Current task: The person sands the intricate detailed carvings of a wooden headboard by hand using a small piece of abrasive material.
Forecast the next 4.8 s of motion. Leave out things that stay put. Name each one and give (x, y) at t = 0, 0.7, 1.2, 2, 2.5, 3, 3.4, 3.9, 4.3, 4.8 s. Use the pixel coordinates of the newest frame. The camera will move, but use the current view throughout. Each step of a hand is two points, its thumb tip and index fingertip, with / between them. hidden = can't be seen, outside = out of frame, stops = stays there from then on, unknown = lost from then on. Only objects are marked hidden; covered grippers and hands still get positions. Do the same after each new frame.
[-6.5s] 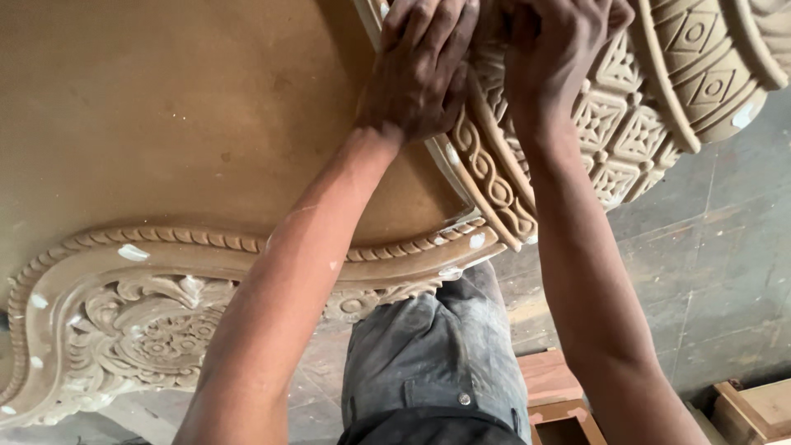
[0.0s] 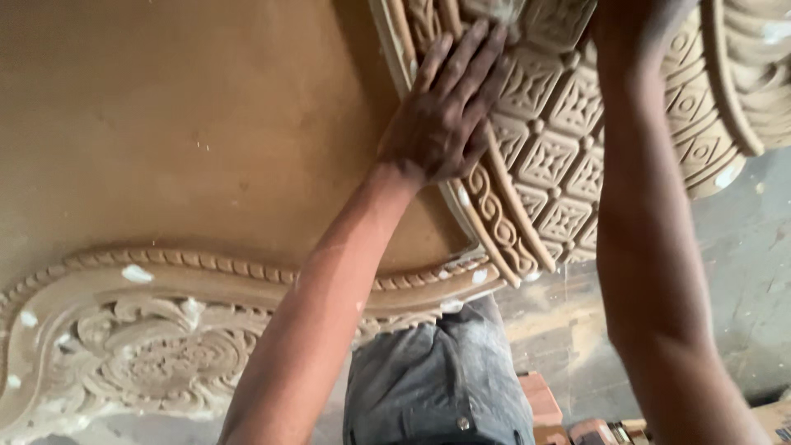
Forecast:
small dark sandpaper piece: hidden (593, 66) (534, 131) (452, 109) (444, 83) (448, 81) hidden hidden hidden hidden
left hand: (492, 119)/(509, 54) (490, 121)/(512, 64) (483, 141)/(491, 103) (473, 136)/(454, 117) (454, 103)/(446, 88) (462, 84)/(455, 75) (475, 74)/(470, 66) (461, 39)/(453, 17) (449, 7)/outside outside

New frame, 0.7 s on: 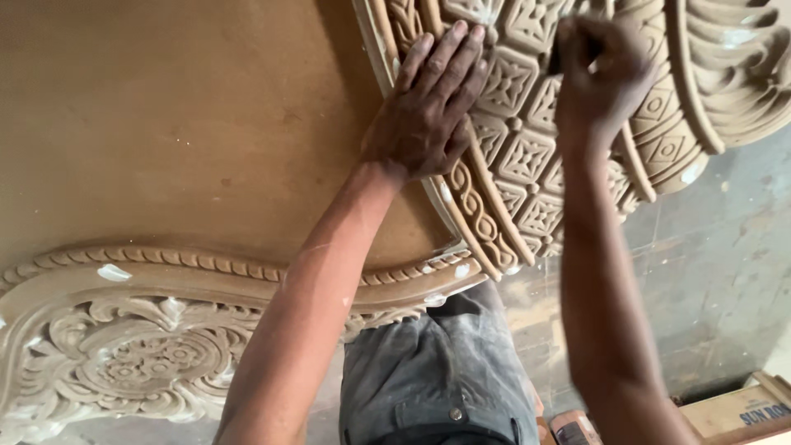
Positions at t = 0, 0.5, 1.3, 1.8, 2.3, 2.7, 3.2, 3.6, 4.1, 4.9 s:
small dark sandpaper piece: (556, 57) (506, 121) (426, 104) (416, 80) (420, 77) hidden hidden hidden hidden hidden
left hand: (463, 114)/(480, 58) (457, 133)/(462, 94) (447, 129)/(428, 112) (428, 98)/(418, 84) (434, 80)/(427, 70) (445, 69)/(440, 61) (430, 36)/(421, 14) (417, 5)/outside outside (451, 0)/outside
right hand: (567, 24)/(573, 25) (513, 153)/(515, 109) outside outside outside outside outside outside outside outside

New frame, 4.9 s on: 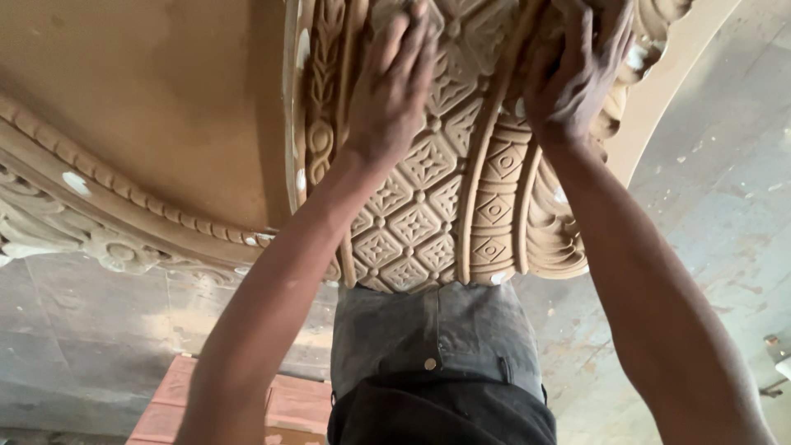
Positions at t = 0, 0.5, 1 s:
left hand: (411, 51)/(426, 20) (424, 57)/(446, 28) (414, 73)/(427, 42)

